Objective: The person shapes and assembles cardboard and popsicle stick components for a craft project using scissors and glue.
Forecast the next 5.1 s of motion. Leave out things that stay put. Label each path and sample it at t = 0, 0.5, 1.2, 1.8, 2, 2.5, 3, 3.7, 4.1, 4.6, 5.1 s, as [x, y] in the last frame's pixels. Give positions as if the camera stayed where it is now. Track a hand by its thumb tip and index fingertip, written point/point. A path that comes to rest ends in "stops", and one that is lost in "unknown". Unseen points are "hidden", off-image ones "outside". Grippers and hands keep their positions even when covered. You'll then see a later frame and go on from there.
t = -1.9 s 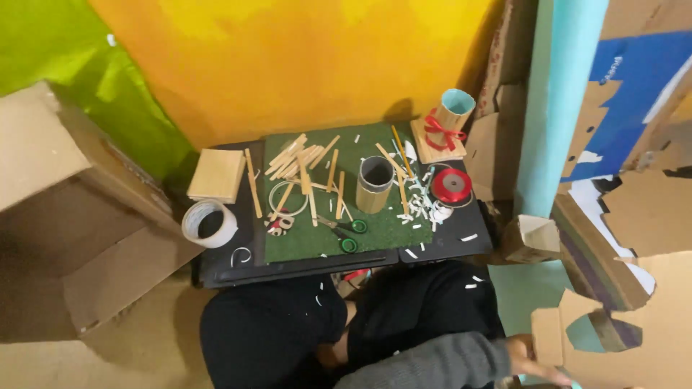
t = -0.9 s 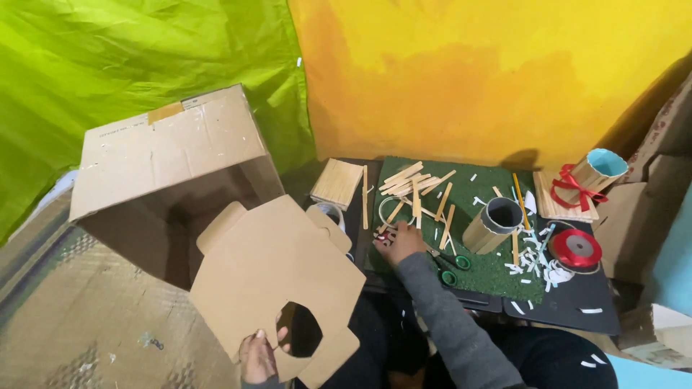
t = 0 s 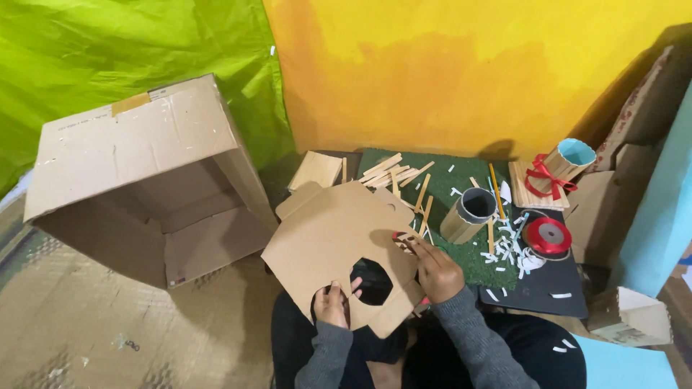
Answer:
flat brown cardboard sheet with cut-out hole: [346, 251] [362, 255] [384, 256] [359, 265] [298, 241] [299, 227] [369, 194] [386, 220] [374, 228] [374, 230] [380, 228]
small round printed cardboard disc: [405, 243] [388, 260] [338, 288] [314, 304] [262, 301] [308, 289] [368, 257] [379, 278] [381, 277] [379, 285] [379, 285]
grey tube covered in popsicle sticks: [467, 216] [467, 216] [467, 216] [467, 216] [471, 210] [471, 173] stops
yellow and blue pencil: [496, 191] [496, 191] [496, 191] [496, 191] [496, 191] [496, 191] [496, 191] [503, 199] [527, 218] [420, 280] [425, 281]
left hand: [335, 286]/[337, 283] [350, 297]/[352, 293] [324, 322]/[318, 310] [296, 317]/[284, 300] [256, 312]/[249, 305] [301, 301]/[306, 289] [364, 269]/[364, 259] [372, 285]/[370, 277] [376, 286]/[373, 281] stops
right hand: [424, 258]/[416, 245] [403, 276]/[395, 262] [355, 294]/[344, 287] [401, 257]/[410, 244] [450, 225]/[506, 194] [452, 194]/[484, 166] [471, 238]/[471, 230] [517, 207]/[521, 211] [523, 223]/[530, 213] [394, 268]/[402, 266] [396, 271]/[398, 266]

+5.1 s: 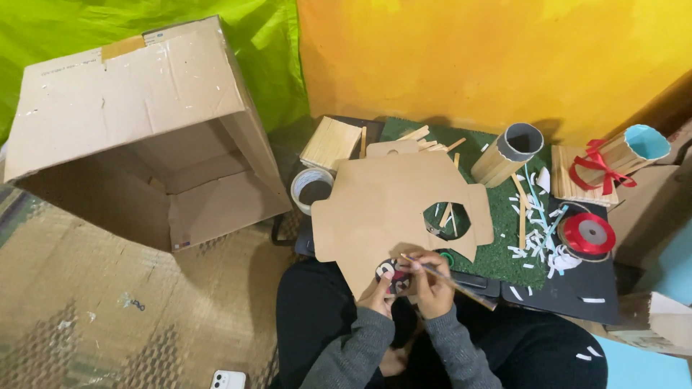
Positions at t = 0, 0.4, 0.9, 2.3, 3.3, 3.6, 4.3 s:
flat brown cardboard sheet with cut-out hole: [396, 213] [399, 212] [402, 209] [406, 211] [411, 214] stops
yellow and blue pencil: [448, 281] [405, 311] [426, 310] [436, 222] [433, 227] [444, 246] [447, 318]
left hand: [386, 277]/[386, 271] [376, 275]/[383, 280] [382, 272]/[383, 271] [394, 282]/[397, 265] [393, 285]/[395, 257] [391, 299]/[396, 258] [384, 298]/[401, 263]
right hand: [415, 266]/[417, 262] [395, 279]/[394, 269] [406, 270]/[400, 256] [396, 238]/[409, 233] [400, 240]/[411, 239] [409, 250]/[422, 252] [415, 286]/[427, 296]

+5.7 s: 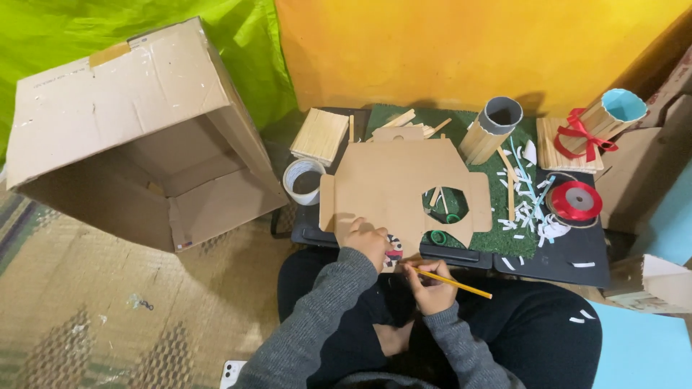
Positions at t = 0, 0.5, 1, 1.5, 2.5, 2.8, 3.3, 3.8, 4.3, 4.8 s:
yellow and blue pencil: [448, 281] [456, 272] [439, 238] [443, 290] [416, 310] [434, 303] [471, 268] [339, 215] [341, 201] [337, 214]
left hand: [379, 250]/[386, 249] [383, 248]/[385, 249] [377, 252]/[384, 250] [380, 252]/[385, 246] [383, 254]/[386, 248] [385, 250]/[387, 246] [390, 255]/[389, 249] [412, 258]/[398, 246] [397, 241]/[391, 231] [394, 251]/[389, 231]
right hand: [407, 270]/[422, 272] [412, 256]/[426, 258] [397, 235]/[413, 235] [404, 259]/[416, 267] [384, 272]/[394, 284] [395, 270]/[410, 281] [419, 248]/[432, 248] [354, 253]/[350, 238] [350, 234]/[349, 223] [356, 243]/[352, 233]

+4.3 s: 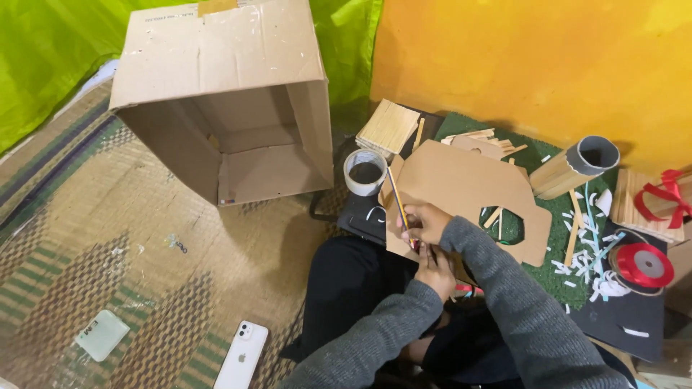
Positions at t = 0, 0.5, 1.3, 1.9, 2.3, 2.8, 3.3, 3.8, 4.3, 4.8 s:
yellow and blue pencil: [400, 205] [392, 217] [397, 196] [416, 189] [430, 187] [451, 196] [445, 208] [415, 211] [405, 203] [441, 193]
left hand: [445, 259]/[441, 248] [439, 268]/[440, 247] [437, 262]/[443, 255] [438, 262]/[442, 253] [440, 260]/[440, 255] [439, 260]/[440, 255] [441, 258]/[441, 252] [438, 264]/[440, 257] [433, 273]/[438, 255] [438, 266]/[441, 258]
right hand: [401, 240]/[403, 229] [404, 251]/[403, 239] [403, 231]/[404, 217] [413, 222]/[415, 212] [420, 220]/[422, 209] [434, 226]/[438, 215] [439, 239]/[445, 228] [407, 243]/[412, 231] [403, 237]/[408, 224] [423, 222]/[428, 210]

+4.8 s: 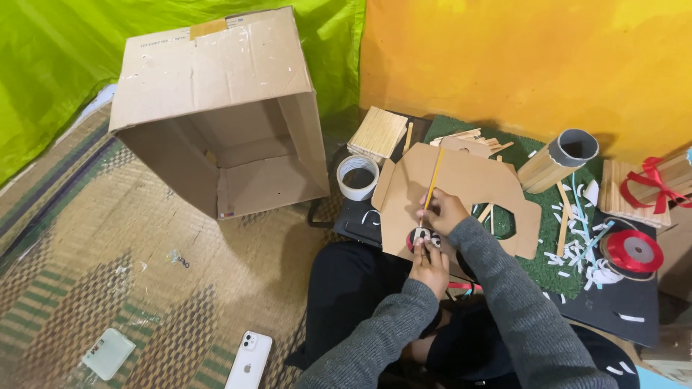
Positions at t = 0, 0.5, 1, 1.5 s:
yellow and blue pencil: [431, 186] [464, 210] [474, 269] [452, 315]
left hand: [433, 256]/[436, 248] [429, 276]/[430, 251] [415, 247]/[424, 244] [418, 245]/[423, 245]
right hand: [417, 215]/[420, 204] [434, 226]/[443, 220] [442, 249]/[456, 256] [425, 272]/[436, 284]

